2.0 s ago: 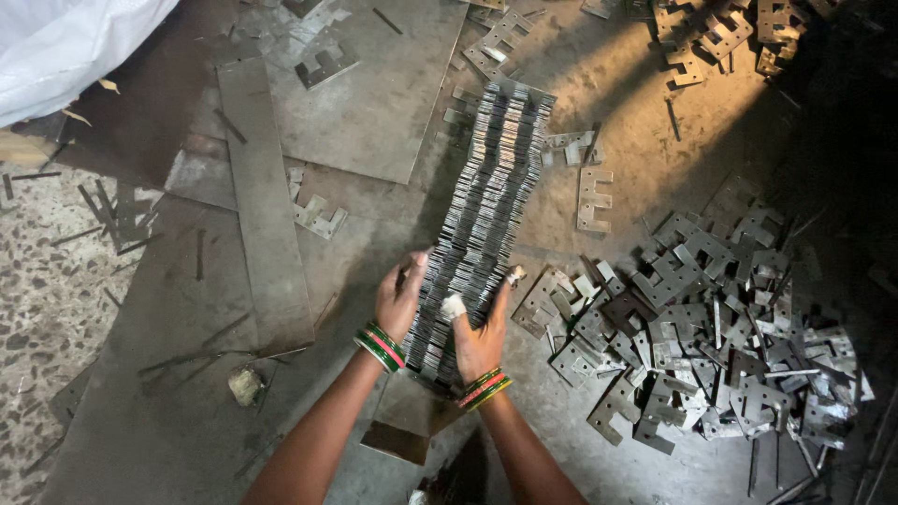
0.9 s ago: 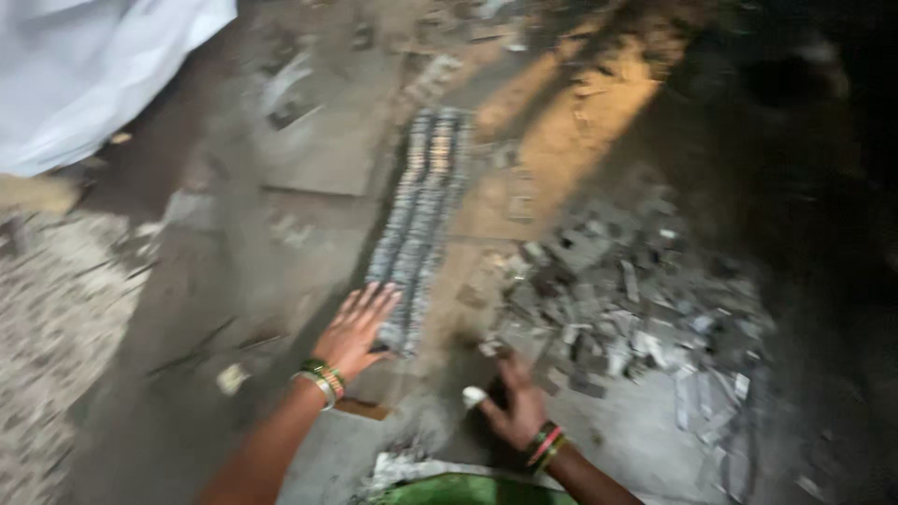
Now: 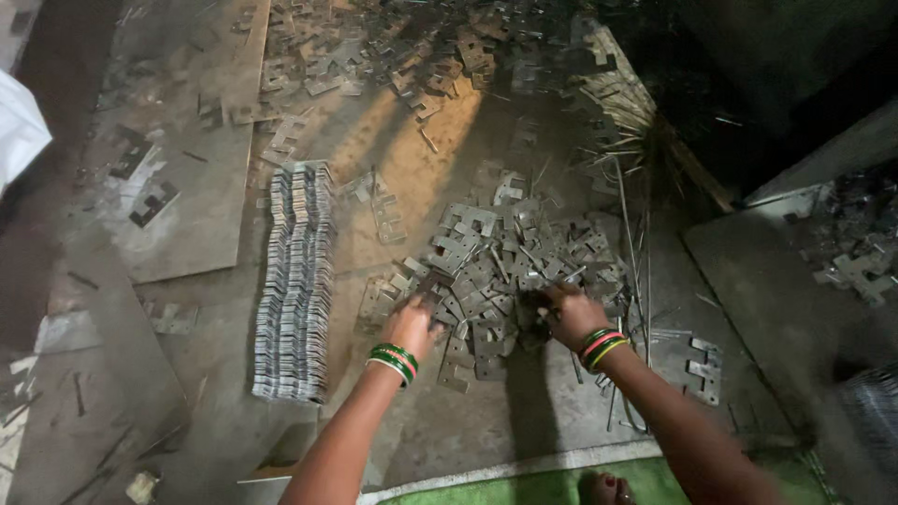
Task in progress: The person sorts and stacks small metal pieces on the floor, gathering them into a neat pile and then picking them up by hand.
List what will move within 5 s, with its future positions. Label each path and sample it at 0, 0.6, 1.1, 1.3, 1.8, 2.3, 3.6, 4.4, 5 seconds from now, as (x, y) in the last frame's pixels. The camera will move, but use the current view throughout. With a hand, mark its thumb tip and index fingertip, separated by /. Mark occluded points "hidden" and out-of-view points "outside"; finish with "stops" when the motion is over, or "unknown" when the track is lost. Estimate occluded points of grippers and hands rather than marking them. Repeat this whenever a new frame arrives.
bunch of E-shaped metal plates: hidden hidden (380, 303) (382, 303) (449, 270) (505, 300) (412, 338) (423, 355) (428, 358)
E-shaped metal plate: hidden hidden hidden (448, 271) (497, 278) (537, 304) hidden hidden hidden
left hand: (439, 329)/(429, 303) (428, 319)/(423, 319) (353, 330)/(356, 328) (357, 328)/(361, 327) (423, 303)/(429, 298) (489, 313)/(492, 304) (381, 313)/(413, 308) (409, 327)/(426, 328) (425, 333)/(427, 331)
right hand: (546, 313)/(547, 293) (481, 276)/(479, 252) (456, 267)/(439, 252) (469, 292)/(467, 287) (509, 286)/(503, 275) (546, 311)/(540, 294) (475, 266)/(479, 251) (474, 331)/(484, 313) (462, 336)/(475, 306)

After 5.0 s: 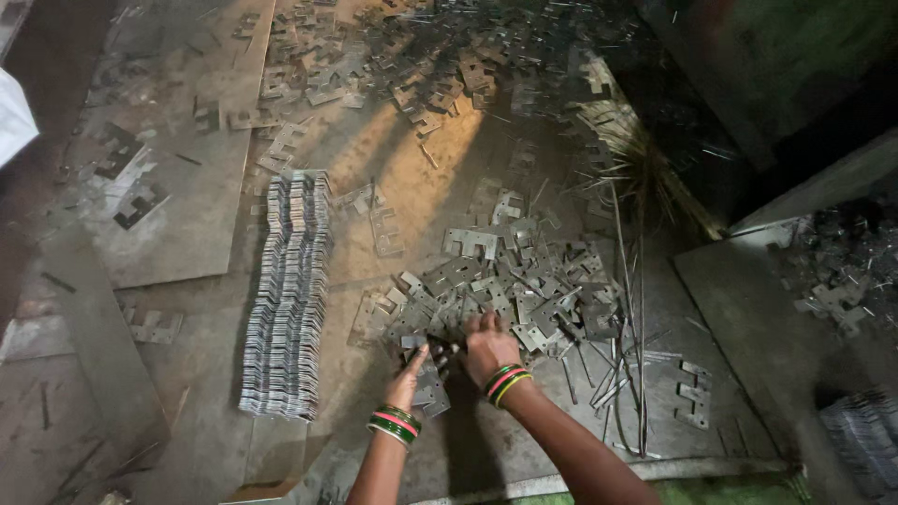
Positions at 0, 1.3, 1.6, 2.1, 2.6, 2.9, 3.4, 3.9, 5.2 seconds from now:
bunch of E-shaped metal plates: (425, 376) (422, 379) (429, 381) (425, 378) (438, 374) (444, 375) (448, 378) (457, 383) (454, 376)
left hand: (423, 350)/(423, 348) (386, 338)/(428, 352) (393, 339)/(438, 349) (389, 341)/(427, 349) (409, 335)/(439, 340) (415, 335)/(445, 342) (431, 341)/(447, 347) (430, 341)/(460, 348) (419, 339)/(458, 346)
right hand: (463, 353)/(475, 324) (480, 341)/(472, 323) (475, 309)/(495, 277) (492, 344)/(472, 332) (548, 359)/(536, 335) (545, 341)/(545, 320) (556, 334)/(548, 313) (550, 378)/(547, 359) (561, 340)/(553, 330)

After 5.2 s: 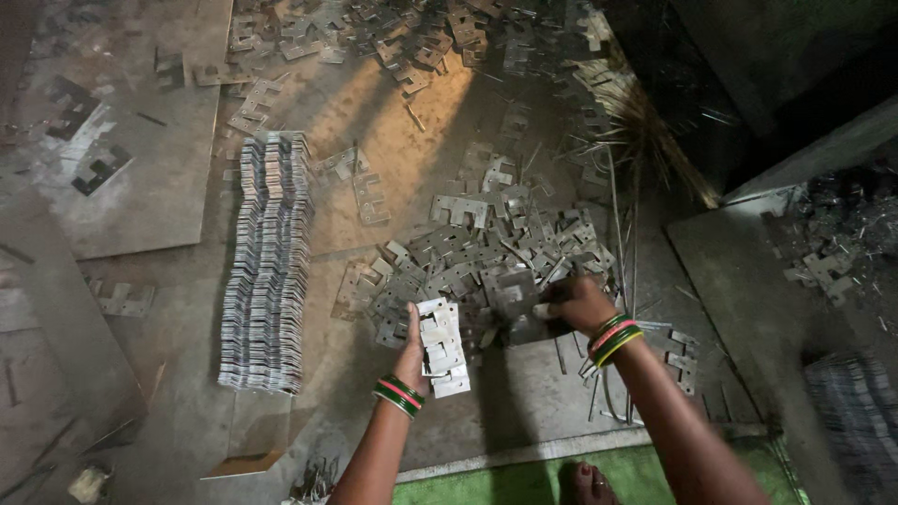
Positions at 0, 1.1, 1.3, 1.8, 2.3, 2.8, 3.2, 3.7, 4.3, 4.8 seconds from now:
bunch of E-shaped metal plates: (443, 345) (438, 340) (438, 340) (426, 342) (425, 346) (424, 346) (404, 348) (399, 349) (425, 360) (430, 362)
E-shaped metal plate: (516, 304) (485, 313) (467, 337) hidden hidden hidden hidden hidden hidden hidden
left hand: (407, 308)/(447, 315) (439, 334)/(432, 317) (440, 332)/(433, 317) (387, 302)/(424, 305) (408, 317)/(422, 316) (390, 309)/(421, 311) (365, 319)/(399, 315) (354, 319)/(398, 314) (398, 323)/(427, 331) (404, 321)/(433, 329)
right hand: (553, 308)/(545, 298) (499, 308)/(495, 294) (476, 336)/(466, 322) (468, 331)/(456, 319) (488, 300)/(477, 293) (480, 269)/(478, 253) (436, 270)/(449, 258) (462, 332)/(449, 324) (507, 318)/(484, 295) (505, 318)/(481, 304)

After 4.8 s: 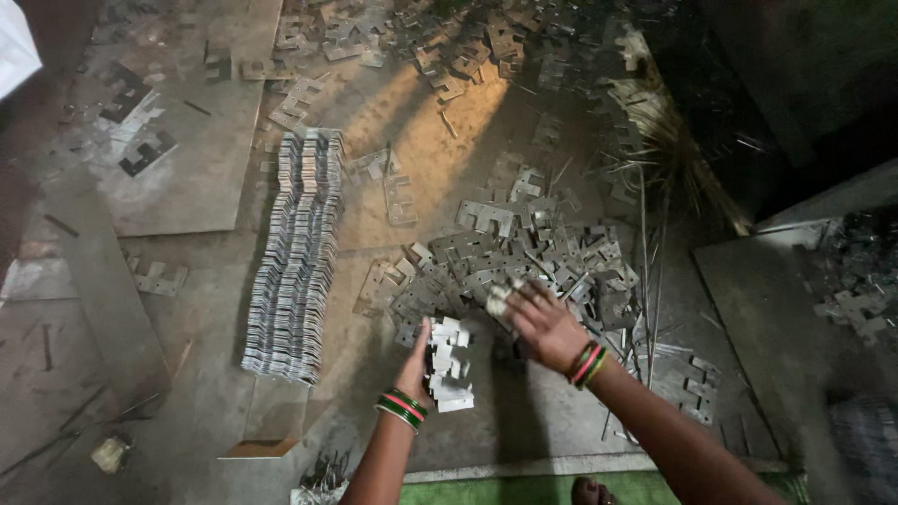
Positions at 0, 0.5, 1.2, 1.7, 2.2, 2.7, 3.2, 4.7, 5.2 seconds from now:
bunch of E-shaped metal plates: (449, 365) (447, 366) (451, 370) (431, 372) (440, 368) (431, 371) (420, 368) (441, 372) (461, 371)
left hand: (427, 321)/(454, 333) (444, 348)/(455, 346) (435, 339)/(453, 344) (429, 348)/(438, 346) (418, 339)/(438, 342) (413, 339)/(426, 337) (404, 340)/(422, 338) (413, 341)/(441, 343) (443, 337)/(461, 338)
right hand: (527, 328)/(505, 312) (535, 306)/(512, 285) (498, 330)/(508, 294) (505, 357)/(524, 338) (495, 353)/(498, 339) (494, 351)/(488, 337) (478, 395)/(493, 354) (539, 323)/(561, 295) (531, 355)/(520, 332)

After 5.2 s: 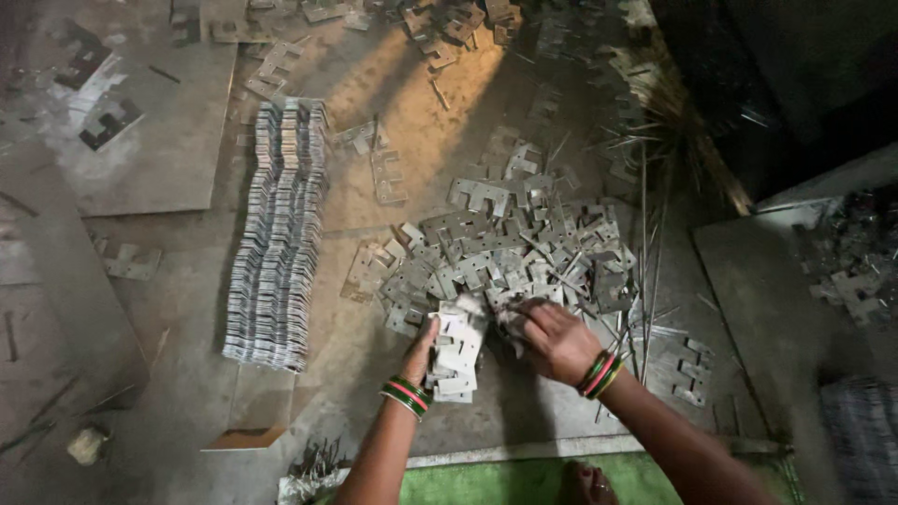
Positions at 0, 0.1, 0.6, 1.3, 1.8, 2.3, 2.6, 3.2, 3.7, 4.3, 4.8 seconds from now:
bunch of E-shaped metal plates: (455, 353) (459, 353) (457, 351) (459, 350) (454, 358) (452, 353) (449, 356) (450, 355) (446, 358) (428, 370) (442, 357)
left hand: (437, 318)/(455, 319) (449, 327)/(462, 320) (437, 325)/(449, 313) (444, 328)/(458, 322) (438, 334)/(451, 326) (431, 327)/(453, 324) (429, 335)/(439, 330) (422, 333)/(435, 329) (427, 343)/(435, 330) (408, 353)/(420, 345) (424, 386)/(427, 344)
right hand: (528, 338)/(516, 316) (529, 354)/(512, 322) (524, 319)/(524, 295) (542, 327)/(546, 309) (552, 309)/(573, 298) (518, 303)/(517, 292) (522, 303)/(506, 276) (517, 330)/(516, 308) (528, 339)/(532, 309) (538, 362)/(523, 342) (446, 390)/(456, 316)

